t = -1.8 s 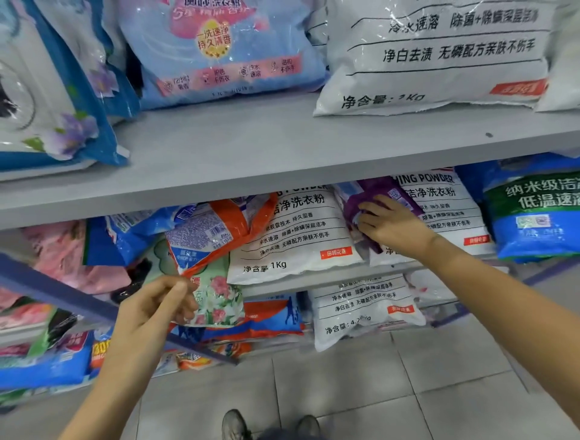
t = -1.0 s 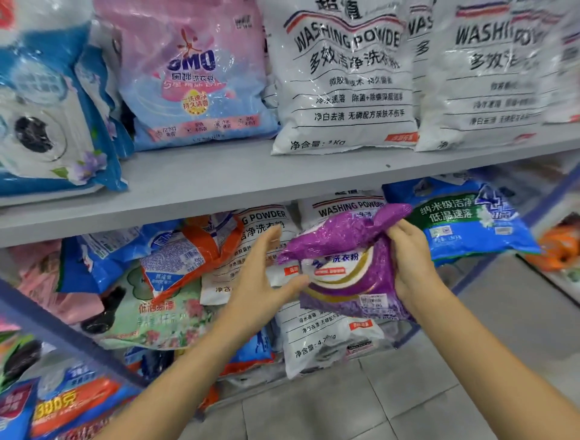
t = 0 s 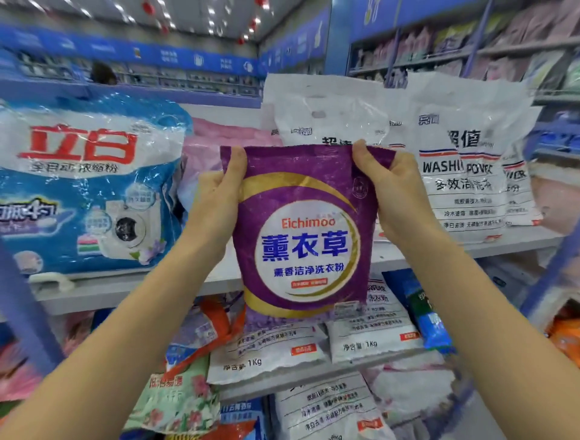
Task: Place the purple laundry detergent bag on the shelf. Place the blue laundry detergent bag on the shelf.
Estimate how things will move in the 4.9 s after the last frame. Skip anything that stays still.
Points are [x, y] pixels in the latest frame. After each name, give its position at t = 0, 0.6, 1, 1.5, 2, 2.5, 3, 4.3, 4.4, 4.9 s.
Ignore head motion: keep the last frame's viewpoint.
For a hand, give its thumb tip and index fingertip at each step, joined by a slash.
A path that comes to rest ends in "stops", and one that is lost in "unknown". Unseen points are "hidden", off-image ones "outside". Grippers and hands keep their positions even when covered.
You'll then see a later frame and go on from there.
purple lavender detergent bag: [304, 231] [303, 192] [253, 211] outside outside outside outside outside stops
left hand: [240, 141]/[255, 177] [304, 240]/[281, 221] [207, 248]/[211, 229] outside outside outside outside [55, 369]/[66, 332] [68, 361]/[82, 326] [80, 357]/[73, 366]
right hand: [348, 140]/[339, 171] [334, 84]/[325, 111] [274, 82]/[279, 126] outside outside outside outside [166, 348]/[189, 323] [156, 340]/[193, 311] [149, 343]/[119, 321]

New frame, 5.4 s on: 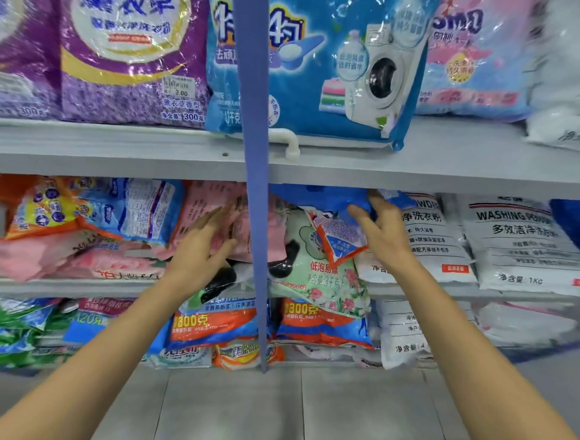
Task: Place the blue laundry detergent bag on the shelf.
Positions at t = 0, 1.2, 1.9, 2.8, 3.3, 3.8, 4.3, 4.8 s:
blue Diao detergent bag: [331, 200] hidden hidden hidden [94, 83] outside outside outside
left hand: [240, 237]/[231, 206] [349, 180]/[303, 211] outside/[210, 62] outside/[198, 64] outside outside unknown
right hand: [348, 205]/[348, 211] outside [539, 101]/[388, 141] outside/[400, 25] [279, 63]/[256, 53] outside outside outside

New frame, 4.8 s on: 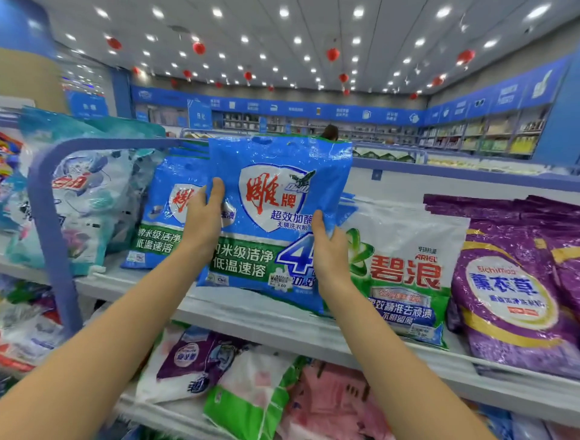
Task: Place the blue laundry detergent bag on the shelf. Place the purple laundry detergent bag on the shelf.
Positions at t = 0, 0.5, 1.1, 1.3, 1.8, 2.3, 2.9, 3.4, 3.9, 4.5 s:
blue Diao detergent bag: [272, 222] [269, 241] [273, 239] [274, 240] [261, 228] stops
purple lavender detergent bag: [195, 356] [195, 356] [195, 356] [195, 356] [195, 356] [195, 356] [207, 342] [196, 327] [203, 374] [167, 414]
left hand: [215, 175]/[225, 199] [227, 202]/[231, 219] [270, 267]/[252, 234] [272, 272]/[252, 228] [279, 276]/[255, 229] [146, 334]/[141, 331] [163, 349]/[166, 332] [163, 348]/[168, 330] [172, 367]/[208, 391] [140, 368]/[174, 372]
right hand: [314, 207]/[304, 214] [301, 229]/[313, 219] [292, 240]/[295, 207] [338, 275]/[347, 240] [355, 278]/[372, 242] [246, 393]/[244, 390] [160, 386]/[195, 347] [204, 324]/[193, 334] [220, 360]/[215, 353] outside/[228, 414]

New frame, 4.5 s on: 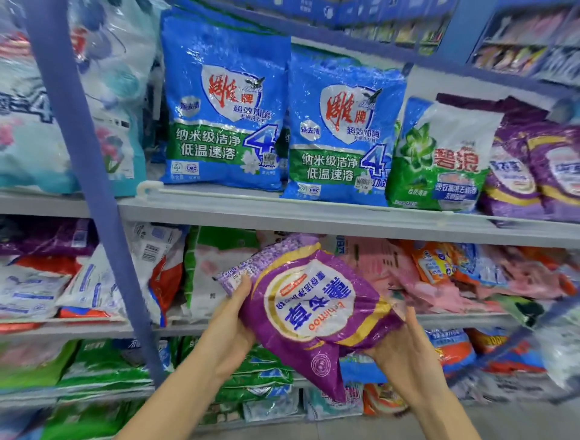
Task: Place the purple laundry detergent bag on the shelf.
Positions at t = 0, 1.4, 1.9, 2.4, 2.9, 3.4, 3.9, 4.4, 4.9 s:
purple lavender detergent bag: [308, 307] [310, 179] [335, 194] [354, 185] [354, 183] [358, 184] [364, 173] [364, 184] [456, 221]
left hand: [254, 280]/[273, 278] [251, 214]/[267, 195] unknown
right hand: [405, 305]/[360, 292] [384, 160]/[366, 167] [402, 104]/[405, 146] [388, 80]/[398, 120] [380, 60]/[411, 94] [372, 45]/[407, 83] [369, 41]/[393, 74] [378, 50]/[408, 83] [502, 100]/[505, 123]

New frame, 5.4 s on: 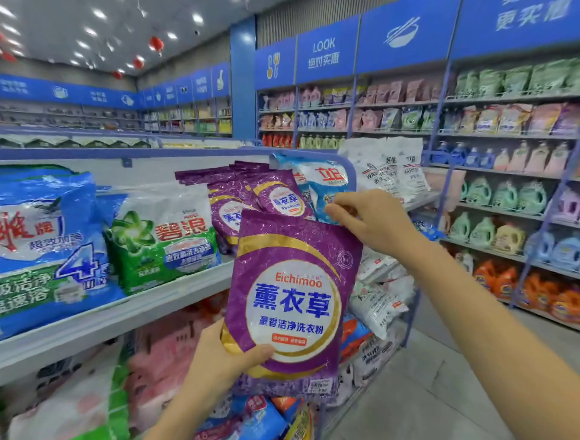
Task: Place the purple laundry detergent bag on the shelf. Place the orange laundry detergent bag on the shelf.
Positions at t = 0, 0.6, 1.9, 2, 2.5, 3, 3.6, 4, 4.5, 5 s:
purple lavender detergent bag: [290, 304] [363, 283] [230, 221] [225, 220] [222, 229] [224, 223] [220, 226] stops
left hand: [275, 364]/[266, 328] [422, 308]/[370, 289] [248, 218]/[237, 215] [241, 214]/[231, 212] [236, 218]/[227, 213] [275, 222]/[249, 210] [308, 244]/[297, 238] [340, 279]/[335, 279] [356, 281]/[344, 272] [351, 298]/[334, 279]
right hand: [321, 204]/[340, 225] [433, 216]/[436, 229] [272, 219]/[267, 213] [268, 220]/[263, 210] [267, 221]/[267, 208] [273, 238]/[265, 221] [319, 242]/[314, 233] [383, 269]/[378, 268] [375, 260]/[368, 260] [338, 276]/[335, 263]

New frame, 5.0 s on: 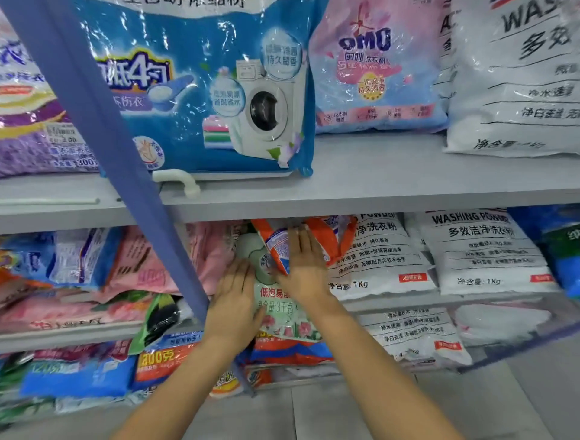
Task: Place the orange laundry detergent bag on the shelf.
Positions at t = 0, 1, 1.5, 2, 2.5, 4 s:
orange Tide detergent bag: [304, 240] hidden hidden [454, 174] [459, 25] [449, 55]

